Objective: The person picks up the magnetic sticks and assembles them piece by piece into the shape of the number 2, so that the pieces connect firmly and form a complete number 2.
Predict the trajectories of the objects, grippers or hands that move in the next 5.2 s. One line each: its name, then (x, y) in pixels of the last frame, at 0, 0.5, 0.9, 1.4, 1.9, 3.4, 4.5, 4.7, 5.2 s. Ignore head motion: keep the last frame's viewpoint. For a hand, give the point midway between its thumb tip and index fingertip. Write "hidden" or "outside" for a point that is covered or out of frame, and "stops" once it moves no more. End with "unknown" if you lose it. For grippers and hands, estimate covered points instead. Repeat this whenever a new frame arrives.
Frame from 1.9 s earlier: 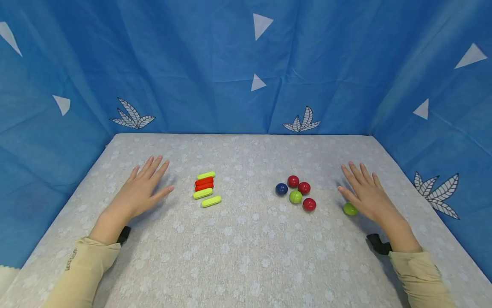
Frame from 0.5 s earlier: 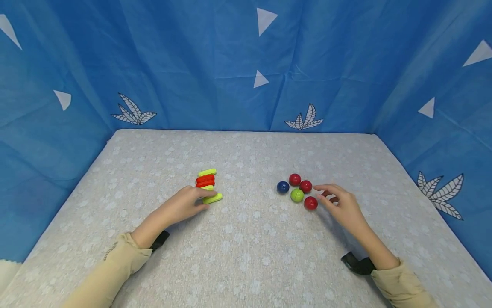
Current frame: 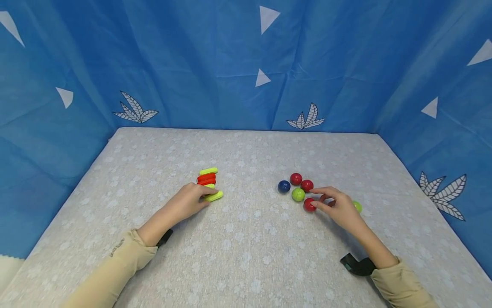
yellow magnetic stick: (214, 197) (212, 196) (211, 196) (220, 194) (240, 204) (240, 212) stops
red magnetic ball: (310, 205) (309, 206) (308, 207) (308, 207) (304, 206) (264, 210) (205, 285) (189, 305) (217, 263)
left hand: (212, 201) (209, 200) (207, 199) (217, 197) (237, 207) (238, 215) stops
right hand: (313, 199) (309, 204) (309, 206) (309, 207) (304, 205) (266, 210) outside outside (211, 274)

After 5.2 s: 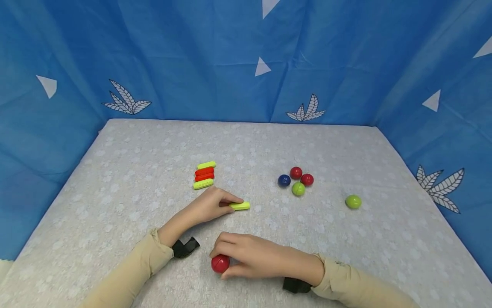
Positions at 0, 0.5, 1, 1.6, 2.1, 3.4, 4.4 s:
red magnetic ball: (221, 264) (238, 230) (255, 211) (261, 206) (257, 204) stops
right hand: (214, 274) (233, 237) (250, 216) (256, 209) (252, 209) (248, 210) (248, 210)

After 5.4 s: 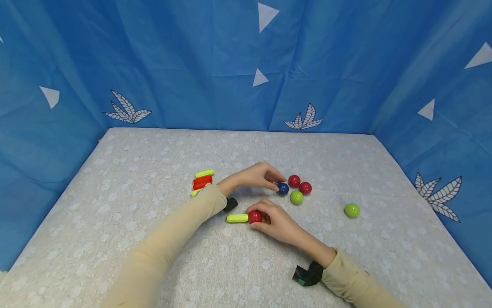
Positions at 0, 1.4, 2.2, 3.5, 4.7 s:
yellow magnetic stick: (238, 218) (241, 225) (248, 217) (250, 209) (249, 210)
red magnetic ball: (255, 217) (259, 221) (265, 215) (266, 210) (266, 210)
blue magnetic ball: (282, 188) (273, 184) (236, 201) (233, 207) (232, 209)
left hand: (282, 186) (274, 184) (235, 203) (233, 209) (234, 211)
right hand: (247, 221) (252, 226) (258, 221) (260, 215) (259, 215)

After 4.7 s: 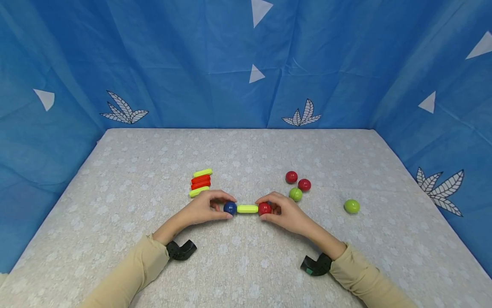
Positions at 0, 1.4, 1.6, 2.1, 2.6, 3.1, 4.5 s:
yellow magnetic stick: (203, 173) (202, 172) (202, 173) (198, 169) (204, 165) (204, 163) (256, 226)
left hand: (232, 211) (199, 173) (198, 174) (194, 169) (198, 165) (199, 164) (255, 231)

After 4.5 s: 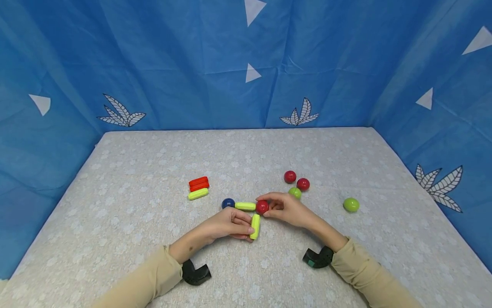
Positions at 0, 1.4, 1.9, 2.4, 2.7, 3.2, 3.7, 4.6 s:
yellow magnetic stick: (255, 227) (256, 225) (255, 226) (258, 226) (257, 224) (258, 217) stops
green magnetic ball: (295, 193) (295, 193) (295, 193) (295, 193) (295, 193) (295, 193) (294, 194) (282, 201)
left hand: (255, 232) (257, 228) (255, 224) (236, 203) (230, 205) stops
right hand: (261, 209) (257, 208) (256, 209) (257, 209) (258, 207) (285, 187) (294, 195) (282, 202)

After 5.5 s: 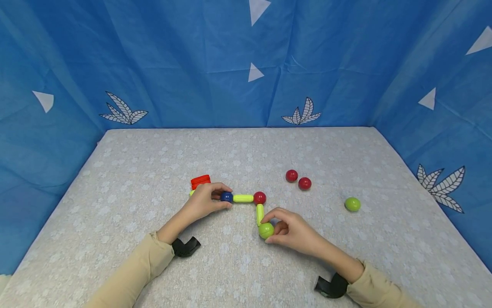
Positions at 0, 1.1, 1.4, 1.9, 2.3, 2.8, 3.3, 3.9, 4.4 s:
green magnetic ball: (266, 230) (265, 230) (264, 231) (255, 238) (252, 242) (268, 229) stops
left hand: (231, 201) (231, 201) (230, 201) (230, 201) (231, 201) (231, 199) (231, 198) (254, 204) (262, 209)
right hand: (264, 235) (261, 236) (262, 236) (257, 234) (246, 248) (264, 232) stops

